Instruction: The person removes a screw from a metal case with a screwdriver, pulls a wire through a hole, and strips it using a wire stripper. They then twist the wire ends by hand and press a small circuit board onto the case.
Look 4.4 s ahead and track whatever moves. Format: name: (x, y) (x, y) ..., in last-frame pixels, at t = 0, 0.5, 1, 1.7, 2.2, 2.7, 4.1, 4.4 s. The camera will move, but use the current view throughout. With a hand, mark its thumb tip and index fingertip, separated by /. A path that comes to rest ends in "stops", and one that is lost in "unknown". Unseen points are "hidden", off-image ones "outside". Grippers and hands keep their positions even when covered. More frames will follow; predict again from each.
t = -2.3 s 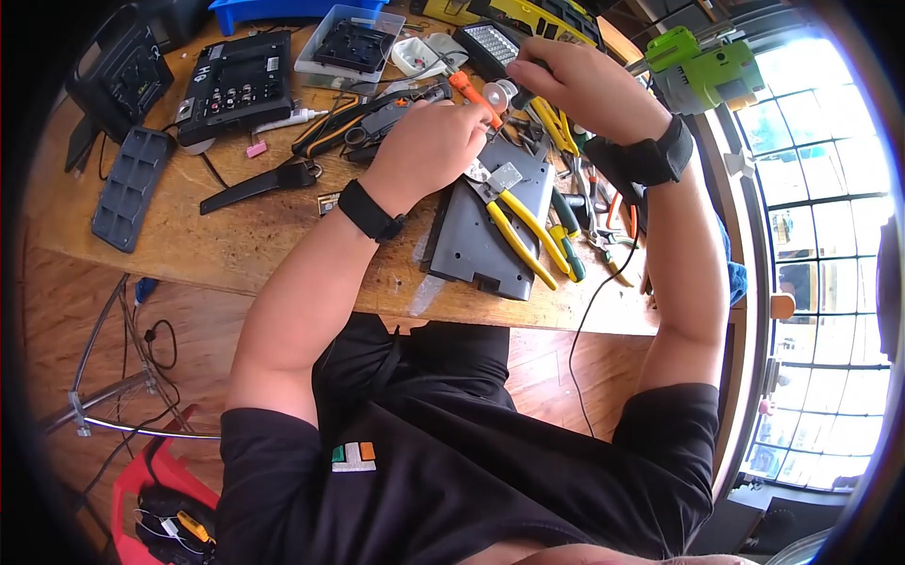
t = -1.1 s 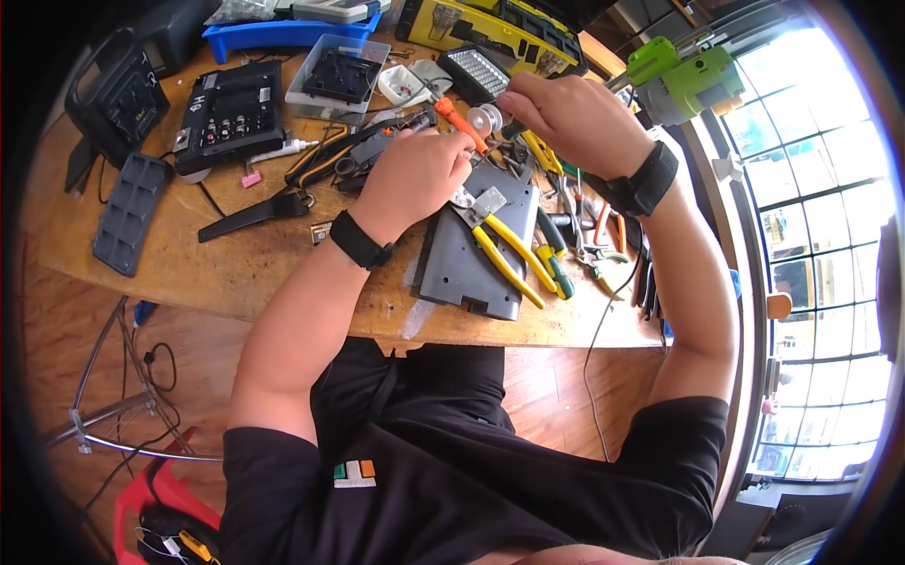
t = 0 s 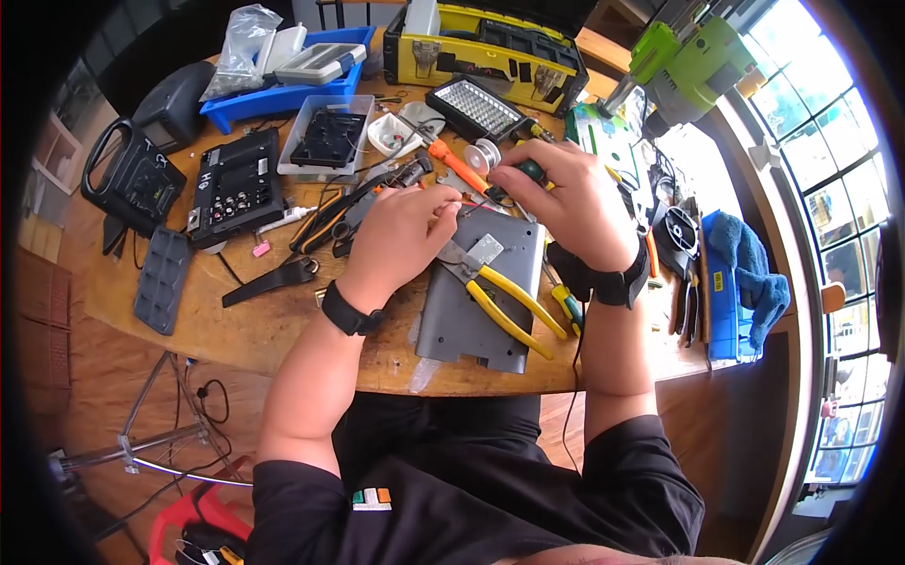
dark green screwdriver: (523, 174) (519, 176) (520, 178) (522, 169) (520, 169) (519, 168) (504, 178) (503, 181)
right hand: (499, 175)/(508, 167) (503, 171)/(522, 161) (503, 180)/(519, 159) (508, 176)/(528, 169) (501, 181)/(523, 176) (505, 168)/(529, 172) (516, 156)/(503, 131) (511, 162)/(495, 136)

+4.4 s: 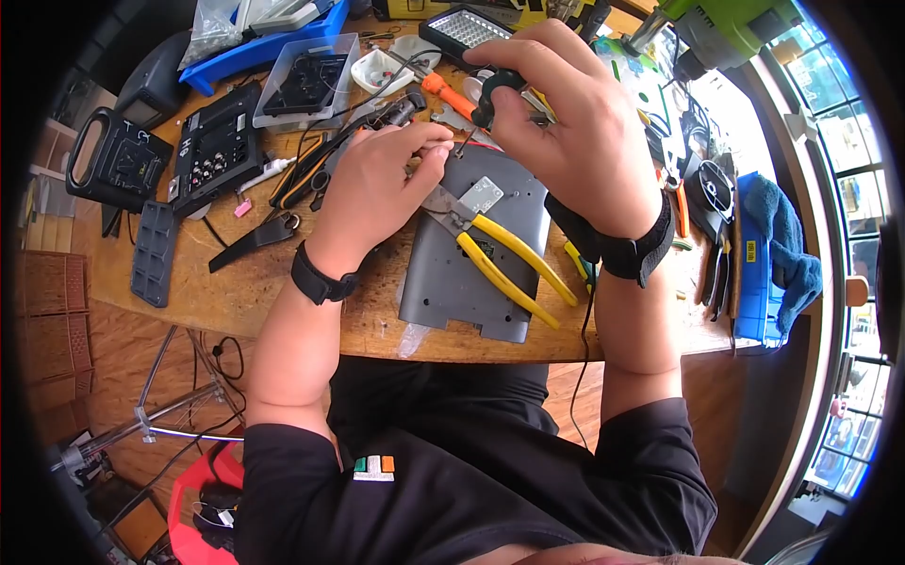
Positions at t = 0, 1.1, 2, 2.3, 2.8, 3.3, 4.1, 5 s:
dark green screwdriver: (485, 109) (516, 103) (691, 108) (707, 98) (724, 88) (744, 124) (697, 113) (695, 116)
small metal screw: (460, 155) (460, 155) hidden hidden (477, 42) (486, 64) (509, 81) (493, 88)
left hand: (438, 152)/(444, 140) (441, 146)/(449, 136) (461, 153)/(463, 142) (461, 151)/(454, 138) (455, 45)/(454, 17) (464, 75)/(444, 41) (489, 91)/(486, 32) (496, 96)/(517, 60)
right hand: (496, 83)/(470, 51) (516, 106)/(513, 76) (744, 146)/(745, 116) (759, 165)/(748, 126) (817, 158)/(785, 105) (850, 191)/(810, 114) (816, 151)/(780, 92) (818, 170)/(784, 100)

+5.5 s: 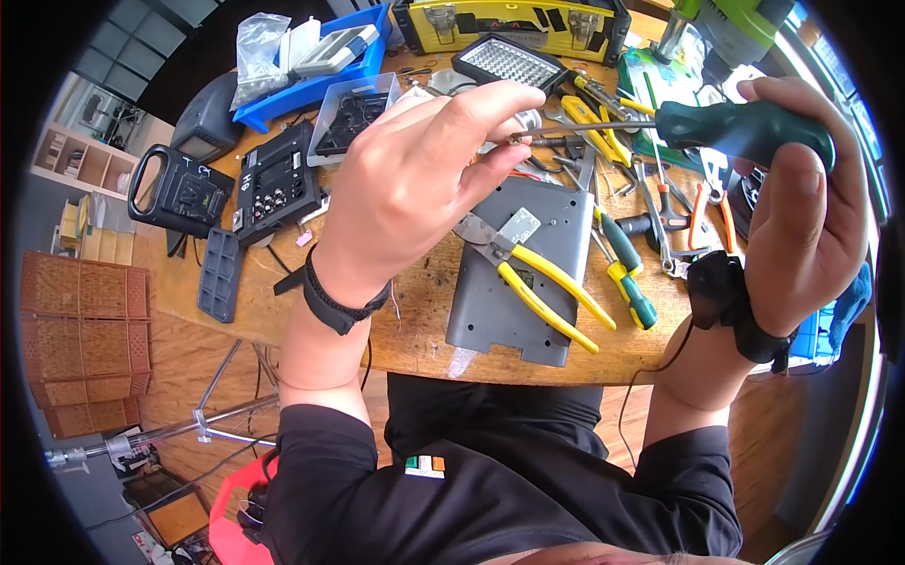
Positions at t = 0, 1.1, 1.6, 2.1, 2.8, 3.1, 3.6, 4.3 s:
dark green screwdriver: (679, 126) (671, 156) (761, 137) (739, 223) (685, 243) stops
small metal screw: (515, 138) (562, 203) (543, 165) (472, 168) (447, 187) (447, 188) (462, 183) (472, 192)
small screwdriver with half-yellow, half-green handle: (626, 284) (626, 284) (626, 284) (626, 284) (626, 284) (626, 284) (685, 301) (634, 256)
left hand: (509, 151)/(521, 93) (548, 214)/(593, 144) (526, 171)/(576, 106) (453, 172)/(502, 117) (425, 192)/(483, 141) (423, 189)/(477, 145) (444, 192)/(492, 149) (455, 200)/(499, 166)
right hand: (808, 152)/(778, 86) (763, 154)/(683, 78) unknown

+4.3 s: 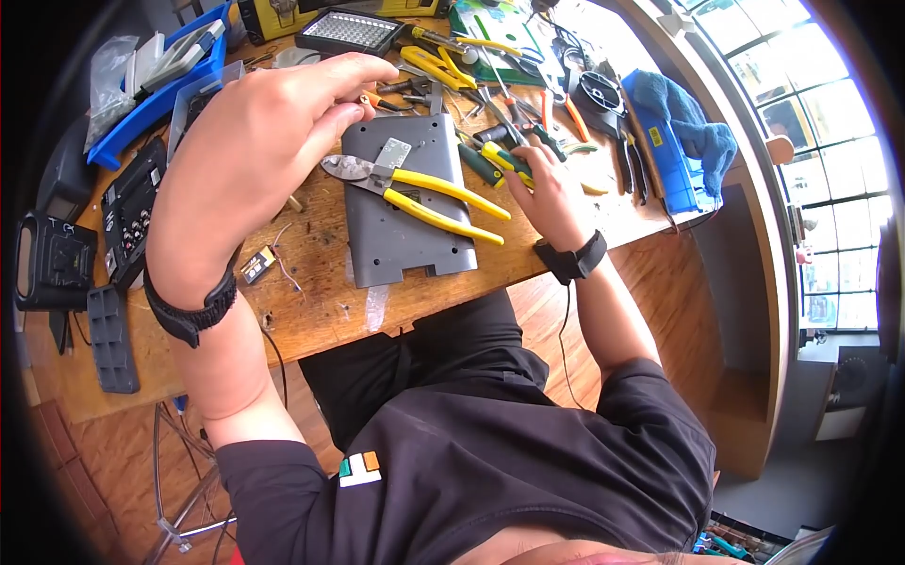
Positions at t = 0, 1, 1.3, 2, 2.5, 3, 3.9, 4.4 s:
small metal screw: (363, 99) (357, 74) (355, 48) (393, 42) (398, 50) (396, 49) (401, 50) (401, 56)
green screwdriver with yellow collar and cap: (474, 160) (505, 132) (602, 36) (608, 20) (588, 16) (568, 14) (577, 23) (565, 21)
left hand: (349, 109)/(386, 72) (336, 88)/(367, 47) (332, 61)/(351, 30) (367, 57)/(392, 26) (374, 65)/(401, 27) (371, 59)/(399, 26) (378, 67)/(414, 24) (376, 71)/(418, 24)
right hand: (507, 173)/(517, 156) (534, 145)/(550, 135) (675, 44)/(670, 25) (732, 36)/outside (712, 27)/outside (704, 22)/outside (716, 50)/outside (703, 34)/outside

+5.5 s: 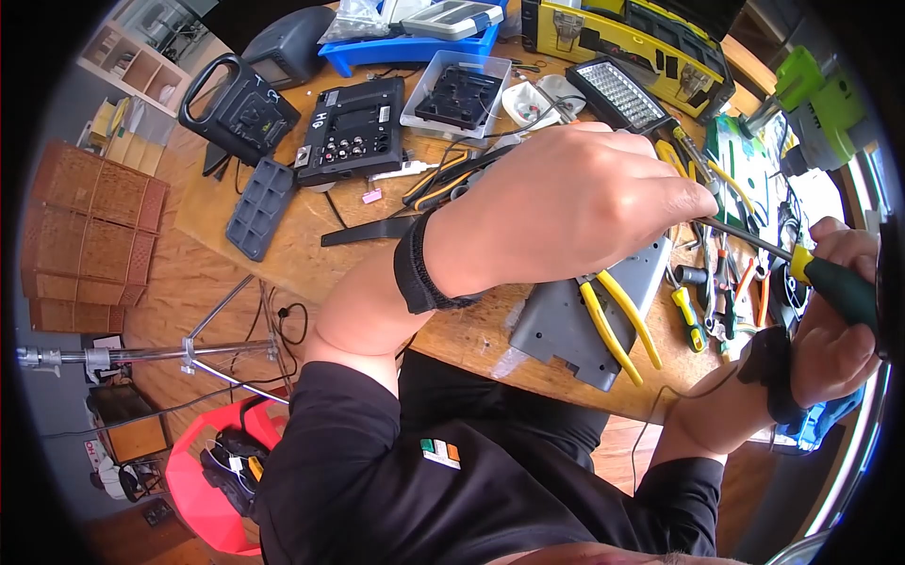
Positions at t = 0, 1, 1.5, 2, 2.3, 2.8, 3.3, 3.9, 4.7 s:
small metal screw: hidden (693, 183) (695, 176) (691, 177) (689, 170) (692, 177) (688, 169) (687, 163) (685, 184)
green screwdriver with yellow collar and cap: (812, 270) (811, 258) (811, 257) (813, 254) (812, 255) (810, 254) (810, 249) (810, 247) (811, 256)
left hand: (663, 218)/(699, 205) (661, 175)/(690, 168) (667, 177)/(682, 157) (656, 172)/(673, 159) (656, 166)/(670, 151) (665, 169)/(678, 155) (658, 164)/(668, 145) (653, 160)/(667, 139) (656, 181)/(666, 163)
right hand: (853, 375)/(846, 244) (872, 362)/(871, 234) (864, 354)/(869, 228) (867, 351)/(866, 233) (853, 335)/(855, 233) (877, 321)/(860, 236) (858, 317)/(865, 253) (876, 317)/(860, 244) (876, 293)/(858, 247)

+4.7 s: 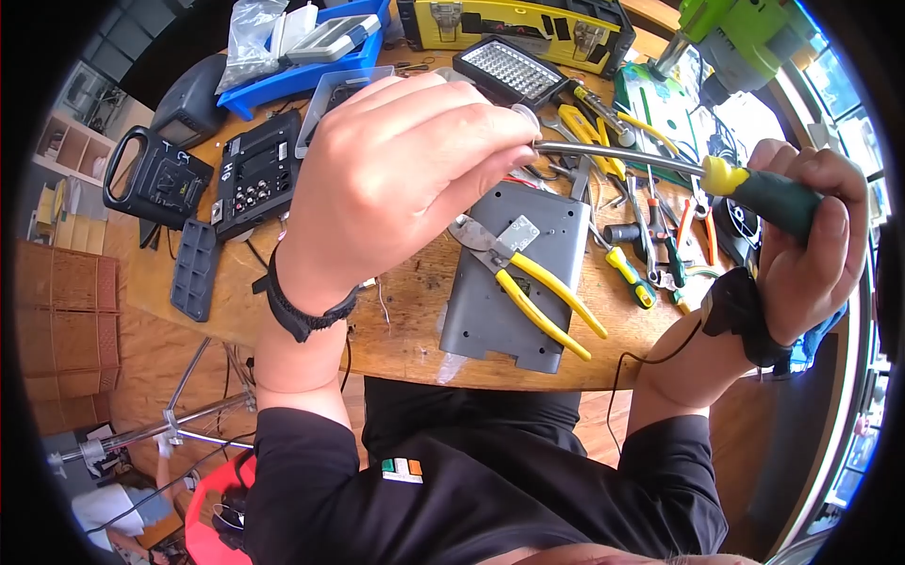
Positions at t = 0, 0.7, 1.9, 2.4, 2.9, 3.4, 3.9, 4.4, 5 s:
small metal screw: (534, 145) (537, 150) (512, 176) (499, 190) stops
green screwdriver with yellow collar and cap: (738, 182) (737, 181) (637, 162) (638, 166) (636, 162) (630, 165) (606, 155) (563, 157) (551, 159)
left hand: (514, 152)/(518, 129) (516, 163)/(517, 137) (506, 179)/(504, 168) (498, 182)/(497, 171) (487, 187)/(485, 180) (497, 164)/(503, 147) (498, 107)/(497, 111) (480, 172)/(483, 162) (479, 182)/(480, 175)
right hand: (834, 205)/(798, 156) (835, 194)/(793, 147) (676, 121)/(680, 116) (674, 121)/(685, 129) (682, 126)/(685, 112) (673, 129)/(676, 111) (634, 124)/(646, 109) (567, 137)/(591, 118) (552, 140)/(576, 125)

